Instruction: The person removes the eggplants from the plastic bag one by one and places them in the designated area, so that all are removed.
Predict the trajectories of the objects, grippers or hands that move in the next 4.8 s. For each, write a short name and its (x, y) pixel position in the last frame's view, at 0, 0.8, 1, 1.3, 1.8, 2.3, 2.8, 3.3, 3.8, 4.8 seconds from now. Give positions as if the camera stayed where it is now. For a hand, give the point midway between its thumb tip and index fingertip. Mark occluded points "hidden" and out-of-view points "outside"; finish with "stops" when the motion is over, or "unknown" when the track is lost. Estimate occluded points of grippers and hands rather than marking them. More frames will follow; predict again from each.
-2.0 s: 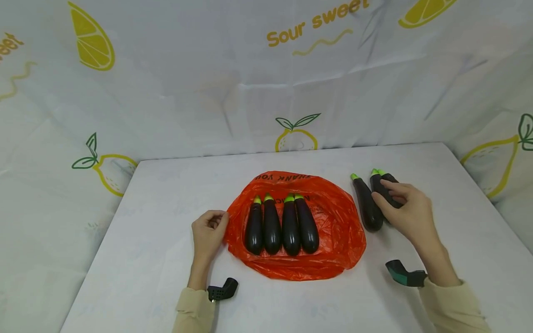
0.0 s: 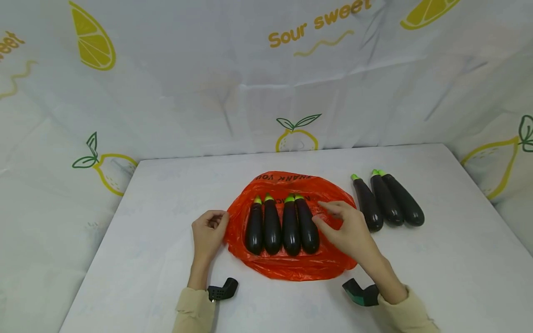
dark purple eggplant with green stem: (306, 225) (306, 225) (306, 225) (306, 225) (307, 226) (307, 225) (308, 225) (309, 226) (309, 225) (326, 214)
right hand: (324, 213) (310, 221) (309, 221) (311, 221) (313, 220) (312, 223) (314, 222) (314, 223) (316, 224) (334, 216)

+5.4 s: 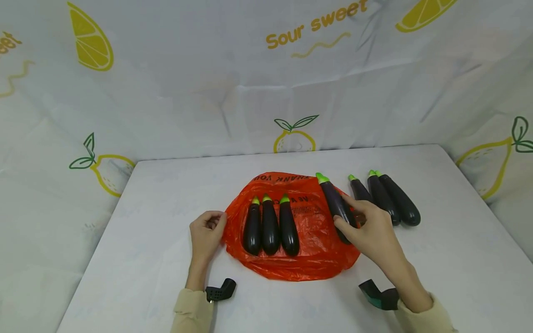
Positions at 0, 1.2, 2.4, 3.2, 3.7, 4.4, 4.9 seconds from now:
dark purple eggplant with green stem: (337, 207) (364, 195) (398, 187) (420, 179) (417, 187) (413, 191) (413, 193)
right hand: (347, 209) (374, 198) (409, 186) (433, 179) (431, 188) (427, 193) (428, 194)

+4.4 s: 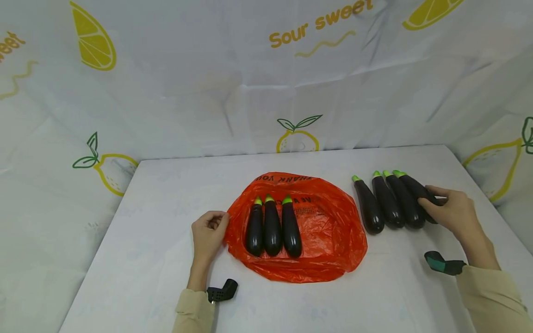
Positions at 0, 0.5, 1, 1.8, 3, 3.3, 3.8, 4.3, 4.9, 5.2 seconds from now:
right hand: (433, 194) (434, 196) (434, 196) (423, 190) (382, 195) (373, 196) (356, 199) (339, 204) (316, 215) (305, 221)

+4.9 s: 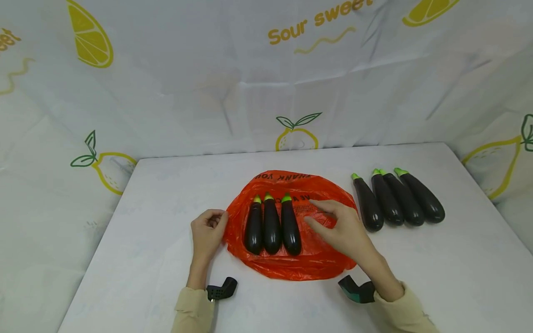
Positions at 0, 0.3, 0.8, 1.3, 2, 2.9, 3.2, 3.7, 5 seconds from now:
dark purple eggplant with green stem: (291, 226) (291, 226) (291, 226) (289, 225) (291, 225) (293, 225) (293, 225) (296, 223) (309, 220)
right hand: (315, 213) (305, 219) (296, 223) (293, 225) (295, 226) (298, 227) (299, 230) (302, 230) (316, 227)

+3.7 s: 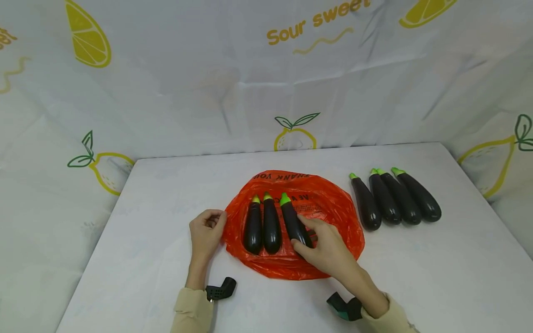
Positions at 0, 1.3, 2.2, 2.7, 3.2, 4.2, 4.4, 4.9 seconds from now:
dark purple eggplant with green stem: (295, 223) (307, 220) (322, 212) (333, 207) (344, 201) (358, 195) (362, 194) (375, 189)
right hand: (301, 230) (314, 226) (331, 217) (342, 213) (353, 208) (369, 202) (375, 201) (389, 196)

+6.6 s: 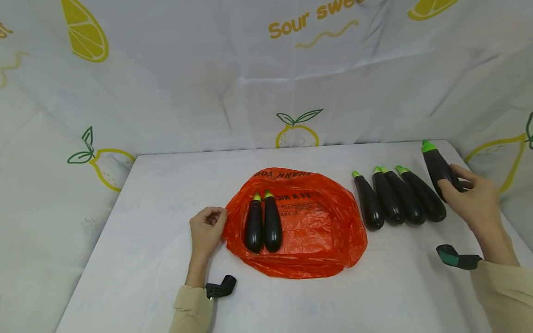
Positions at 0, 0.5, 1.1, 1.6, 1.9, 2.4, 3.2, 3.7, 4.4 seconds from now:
dark purple eggplant with green stem: (441, 172) (444, 181) (438, 188) stops
right hand: (456, 173) (461, 183) (457, 189) (456, 191) (456, 190) (460, 191) (453, 186) (431, 185) (389, 191)

